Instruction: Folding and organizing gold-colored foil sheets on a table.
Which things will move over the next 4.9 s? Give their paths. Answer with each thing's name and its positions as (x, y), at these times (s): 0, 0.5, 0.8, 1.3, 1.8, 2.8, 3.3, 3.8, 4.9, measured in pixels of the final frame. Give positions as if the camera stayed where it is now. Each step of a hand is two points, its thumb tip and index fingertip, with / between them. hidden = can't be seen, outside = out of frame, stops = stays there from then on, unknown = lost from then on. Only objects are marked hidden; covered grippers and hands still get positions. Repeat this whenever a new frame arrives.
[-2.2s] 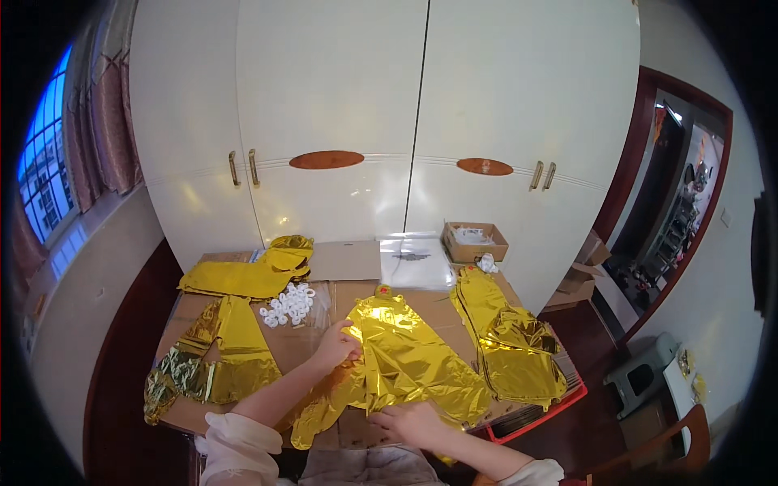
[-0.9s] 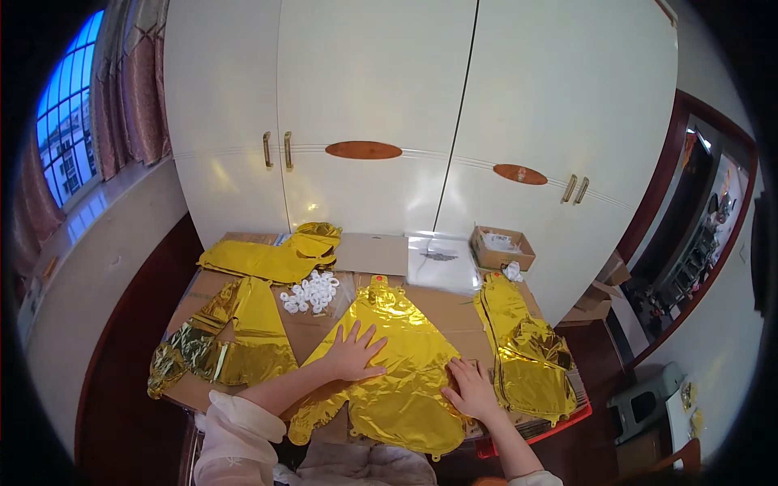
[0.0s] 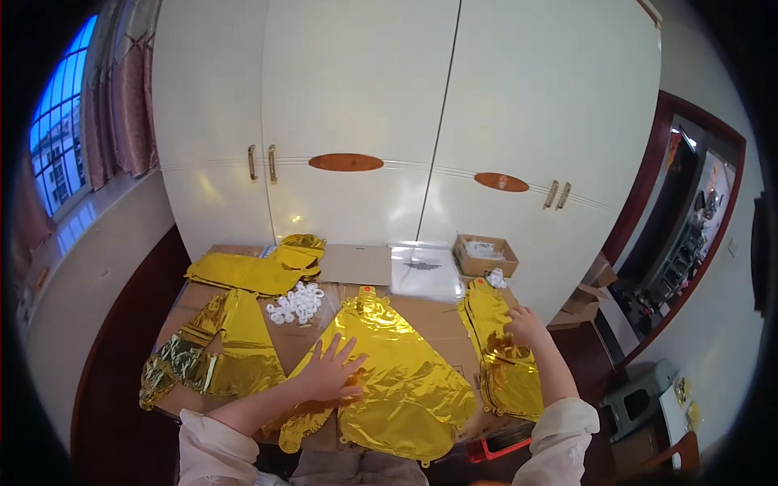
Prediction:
long gold foil balloon: (504, 334) (514, 348) (505, 341) stops
left hand: (361, 392)/(364, 355) (309, 436)/(369, 391) outside (162, 447)/(206, 446) (276, 296)/(278, 285) (279, 285)/(278, 284) (279, 281)/(277, 282) (276, 276)/(272, 277) (264, 278)/(274, 274)
right hand: (516, 336)/(505, 331) (514, 389)/(519, 383) (459, 395)/(456, 373) outside (300, 287)/(293, 281) (291, 281)/(296, 278) (286, 279)/(295, 279) (289, 287)/(288, 278) (295, 294)/(294, 293)

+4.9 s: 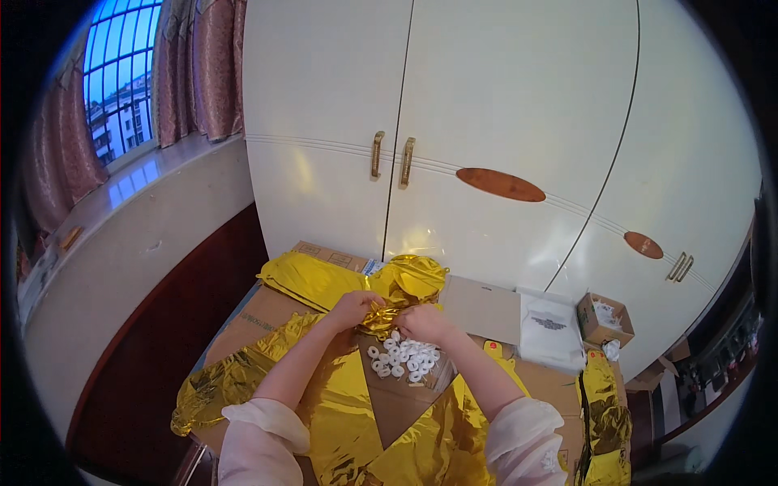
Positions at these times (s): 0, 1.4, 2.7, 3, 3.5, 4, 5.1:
gold foil number balloon with red valve: (387, 294) (396, 293) (361, 259) (456, 317) (526, 387) (574, 375) (509, 465)
left hand: (369, 302)/(382, 299) (384, 299)/(381, 298) (322, 195)/(318, 183) (422, 275)/(413, 254) (515, 340)/(499, 269) (511, 354)/(515, 334) (455, 435)/(476, 430)
right hand: (404, 329)/(402, 327) (398, 333)/(395, 321) (379, 353)/(420, 264) (473, 387)/(534, 297) (642, 347)/(638, 338) (695, 352)/(695, 348) outside

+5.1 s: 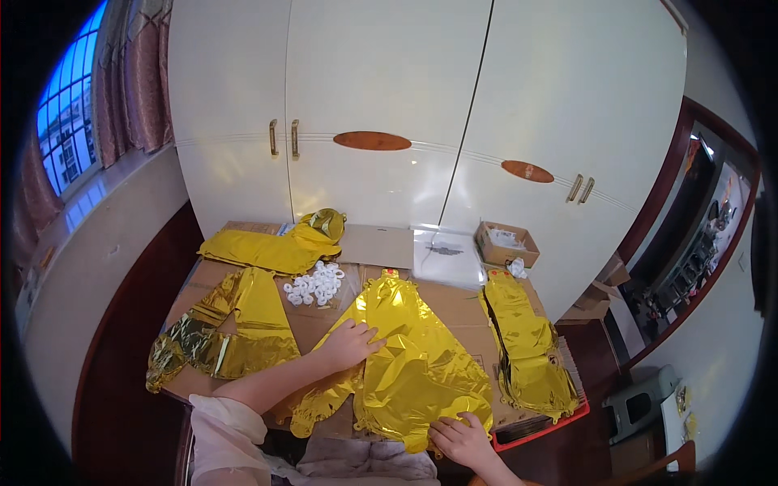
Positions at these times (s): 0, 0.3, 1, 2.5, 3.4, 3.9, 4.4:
left hand: (367, 348)/(384, 341) (365, 350)/(381, 341) (393, 382)/(407, 343) stops
right hand: (437, 439)/(435, 433) (436, 441)/(432, 433) (461, 394)/(458, 378) (429, 333)/(435, 325) (429, 349)/(423, 338) (432, 355)/(432, 335) (430, 361)/(426, 336)

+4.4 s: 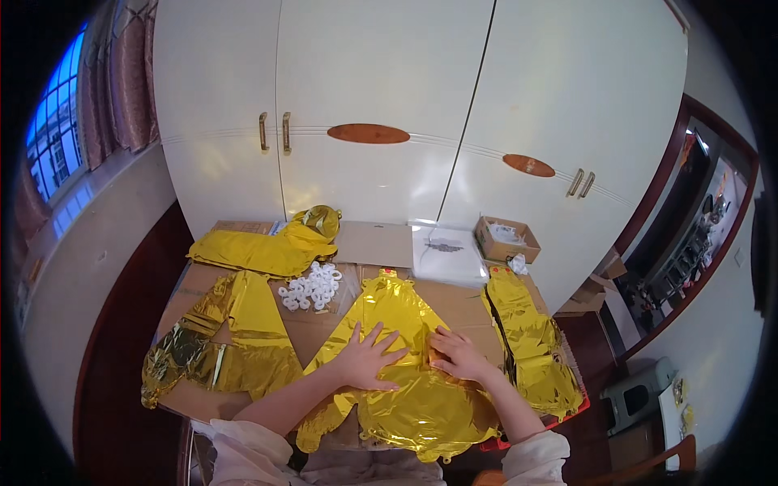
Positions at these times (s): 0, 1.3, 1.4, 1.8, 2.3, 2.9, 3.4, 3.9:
gold foil number balloon with red valve: (408, 364) (410, 379) (411, 380) (407, 379) stops
left hand: (397, 388)/(406, 348) (409, 370)/(413, 354) (415, 376)/(421, 359) (416, 371)/(424, 345) stops
right hand: (433, 364)/(428, 338) (428, 375)/(419, 324) (425, 375)/(415, 323) (424, 377)/(416, 323) (472, 393)/(495, 361) (481, 437)/(481, 440) (417, 443)/(420, 433) (440, 422)/(440, 403)

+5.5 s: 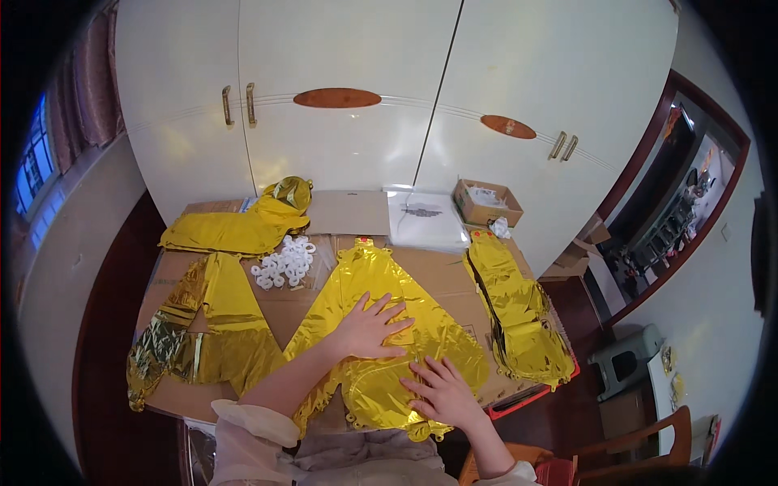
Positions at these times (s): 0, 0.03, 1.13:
right hand: (411, 404)/(406, 380) (411, 404)/(406, 380) (421, 424)/(417, 367)

